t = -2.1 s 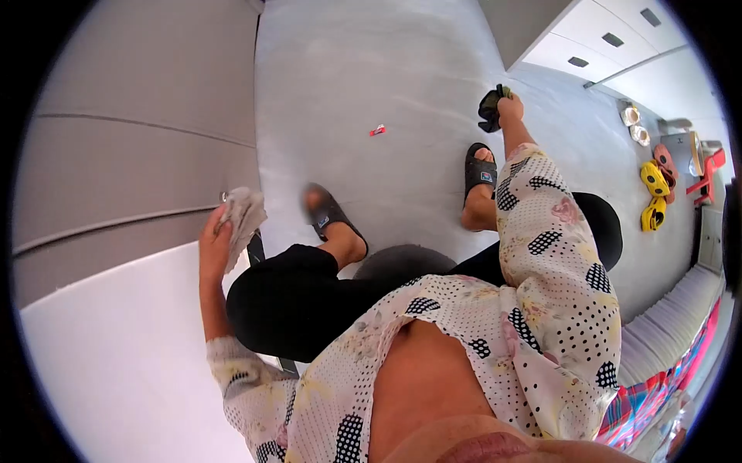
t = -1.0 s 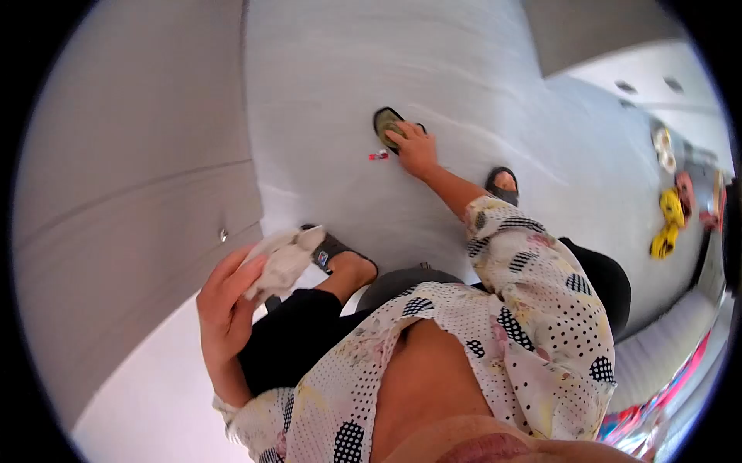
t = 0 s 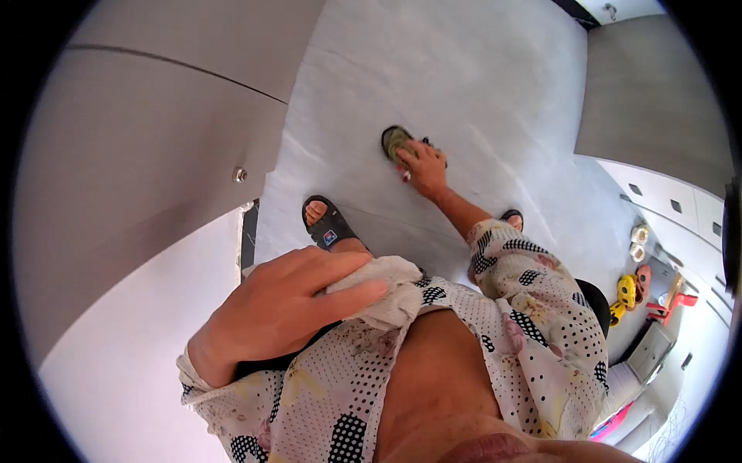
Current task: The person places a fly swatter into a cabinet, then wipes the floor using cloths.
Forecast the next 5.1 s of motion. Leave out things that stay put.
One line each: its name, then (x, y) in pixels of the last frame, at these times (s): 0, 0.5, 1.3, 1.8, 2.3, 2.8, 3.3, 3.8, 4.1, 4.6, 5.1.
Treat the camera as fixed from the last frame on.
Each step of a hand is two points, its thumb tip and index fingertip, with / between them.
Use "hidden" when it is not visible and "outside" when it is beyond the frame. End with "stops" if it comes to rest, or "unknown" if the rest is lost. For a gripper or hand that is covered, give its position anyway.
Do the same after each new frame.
off-white cloth: (385, 292) (362, 321) (342, 213) (315, 172) (214, 189) (159, 202) (235, 420) outside (295, 455) (274, 336) (271, 250)
pair of olive green sandals: (402, 146) (449, 65) (411, 124) (399, 156) (497, 145) (427, 171) (431, 182) stops
gray door with black handle: (162, 93) (162, 93) (162, 93) (162, 93) (162, 93) (162, 93) (162, 93) (162, 93) hidden hidden (133, 249)
left hand: (346, 311)/(381, 289) (320, 331)/(360, 315) (299, 223)/(333, 199) (291, 175)/(309, 159) (202, 191)/(200, 170) (151, 215)/(123, 204) (217, 429)/(196, 385) outside (274, 447)/(277, 447) unknown
right hand: (414, 166)/(400, 151) (424, 70)/(428, 54) (420, 125)/(410, 115) (407, 158)/(395, 151) (495, 160)/(497, 147) (413, 207)/(405, 194) (80, 264)/(131, 233) unknown

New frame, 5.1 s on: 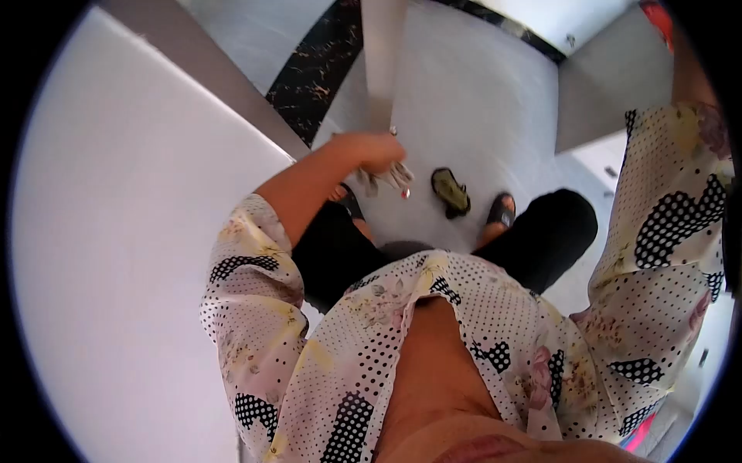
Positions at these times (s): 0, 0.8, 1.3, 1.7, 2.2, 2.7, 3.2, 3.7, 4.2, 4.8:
off-white cloth: (388, 177) (369, 145) (354, 163) (414, 196) (428, 130) (470, 155) (453, 46) (344, 180) (328, 52) (247, 131)
pair of olive green sandals: (450, 192) (450, 192) (450, 192) (450, 192) (475, 171) (513, 179) (520, 175) (523, 173) (526, 188) (528, 186)
small red and white wrapper: (406, 192) (406, 192) (406, 192) (406, 192) (421, 103) (465, 33) outside outside stops
gray door with black handle: (384, 64) (502, 81) (529, 87) (623, 129) stops
left hand: (380, 161)/(388, 161) (359, 142)/(367, 133) (340, 165)/(348, 155) (392, 206)/(406, 200) (412, 125)/(421, 121) (445, 161)/(459, 156) (434, 44)/(445, 34) (346, 166)/(350, 161) (300, 53)/(309, 39) (251, 130)/(240, 119)
right hand: outside (618, 36)/(599, 22) (644, 41)/(624, 13) (537, 150)/(553, 140) (482, 194)/(479, 182) (518, 193)/(525, 184) (530, 189)/(532, 178) (535, 191)/(534, 173) (539, 207)/(535, 185) (540, 205)/(537, 184)

